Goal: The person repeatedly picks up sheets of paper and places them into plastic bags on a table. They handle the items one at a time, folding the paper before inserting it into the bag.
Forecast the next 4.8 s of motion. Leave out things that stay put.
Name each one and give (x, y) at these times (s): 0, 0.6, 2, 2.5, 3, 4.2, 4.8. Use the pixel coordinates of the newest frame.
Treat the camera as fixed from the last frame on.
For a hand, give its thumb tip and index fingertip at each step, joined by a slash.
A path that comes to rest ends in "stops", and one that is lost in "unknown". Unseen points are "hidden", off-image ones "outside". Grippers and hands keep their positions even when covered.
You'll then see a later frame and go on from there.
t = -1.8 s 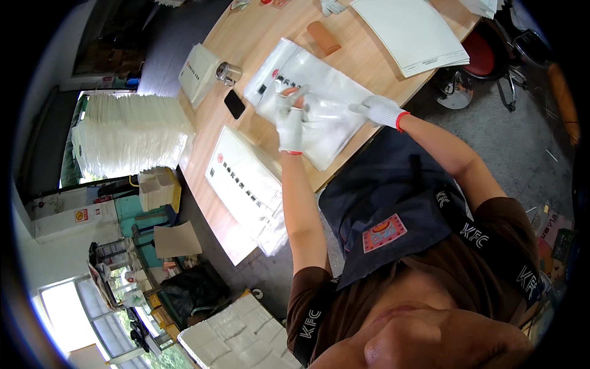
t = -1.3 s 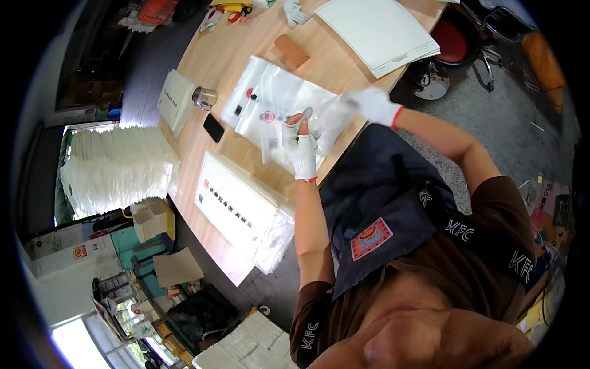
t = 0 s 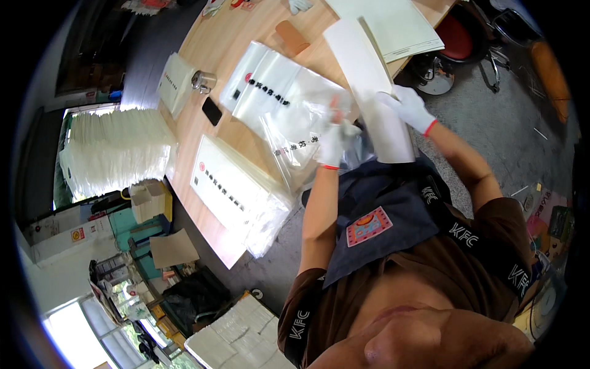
clear printed plastic bag: (309, 148) (267, 157) (320, 161) (308, 135) (224, 199) (232, 196) (232, 196)
cream paper sheet: (372, 92) (336, 146) (318, 155) (300, 129) (213, 194) (226, 189) (226, 189)
left hand: (339, 116)/(334, 100) (335, 173)/(330, 160) (340, 222)/(336, 226) (316, 187)/(310, 185) (235, 233)/(226, 231) (263, 105)/(260, 102) (317, 112)/(316, 106)
right hand: (378, 98)/(386, 95) (346, 140)/(351, 134) (398, 178)/(408, 170) (372, 124)/(370, 120) (263, 185)/(272, 186) (316, 105)/(319, 103) (316, 119)/(310, 116)

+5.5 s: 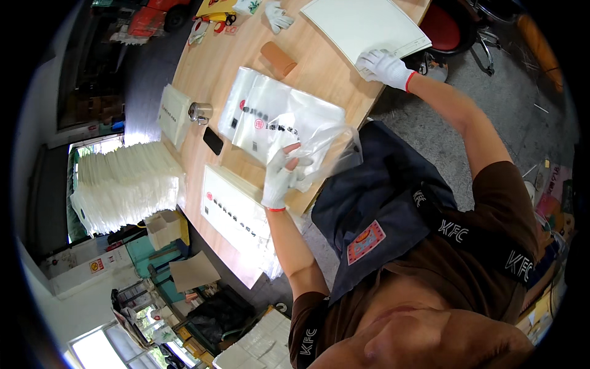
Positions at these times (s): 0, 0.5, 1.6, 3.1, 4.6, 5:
clear printed plastic bag: (300, 138) (295, 141) (275, 175) (287, 159) (244, 230) (248, 220)
cream paper sheet: (366, 28) (363, 80) (346, 147) (327, 180) (236, 224) (241, 214)
left hand: (300, 159)/(301, 145) (343, 106)/(341, 99) (337, 169)/(331, 156) (301, 197)/(299, 204) (242, 255)/(233, 253) (253, 243)/(237, 244)
right hand: (367, 73)/(360, 61) (372, 117)/(365, 105) (350, 140)/(347, 135) (349, 138)/(357, 132) (275, 196)/(286, 194) (317, 224)/(306, 209)

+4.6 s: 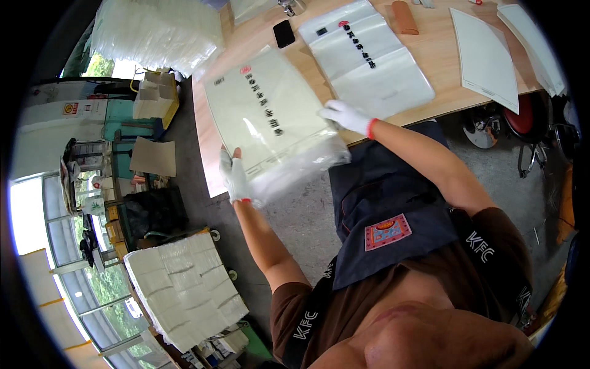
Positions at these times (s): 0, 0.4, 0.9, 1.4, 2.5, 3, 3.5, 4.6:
clear printed plastic bag: (367, 61) (367, 61) (371, 61) (377, 57) (380, 68) (394, 71) (384, 87) (376, 93)
cream paper sheet: (485, 58) (485, 58) (485, 58) (485, 58) (481, 71) (461, 108) (444, 91) (387, 112)
left hand: (243, 151)/(231, 144) (258, 147)/(241, 138) (385, 94)/(381, 94) (359, 44)/(355, 36) (433, 77)/(434, 87) (440, 120)/(442, 95) (355, 53)/(366, 46) (408, 136)/(412, 131)
right hand: (324, 115)/(332, 121) (342, 168)/(338, 148) (399, 142)/(395, 138) (405, 91)/(413, 101) (499, 112)/(496, 114) (467, 112)/(461, 103) (460, 126)/(467, 118) (422, 122)/(427, 101)

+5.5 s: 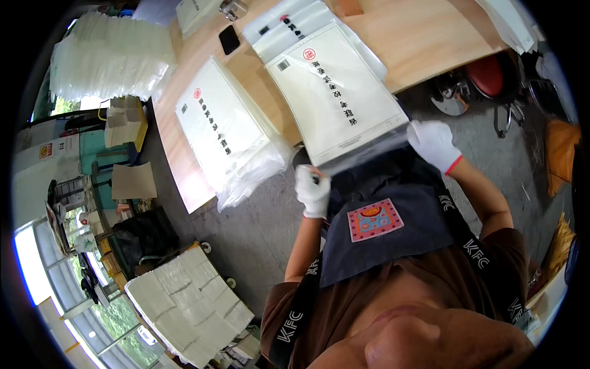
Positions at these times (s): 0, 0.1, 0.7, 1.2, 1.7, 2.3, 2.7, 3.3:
clear printed plastic bag: (337, 100) (340, 108) (242, 112) (229, 129) stops
cream paper sheet: (336, 94) (337, 96) (235, 101) (222, 119) stops
left hand: (325, 177)/(322, 178) (329, 193)/(325, 190) (216, 154)/(203, 146) (214, 167)/(206, 165) (228, 159)/(221, 149) (276, 131)/(268, 125) (381, 52)/(378, 47) (456, 11)/(460, 18)
right hand: (412, 142)/(418, 145) (413, 161)/(420, 166) (286, 101)/(288, 105) (231, 100)/(246, 82) (281, 178)/(266, 170) (345, 159)/(338, 150) (412, 123)/(407, 114) (519, 57)/(515, 57)

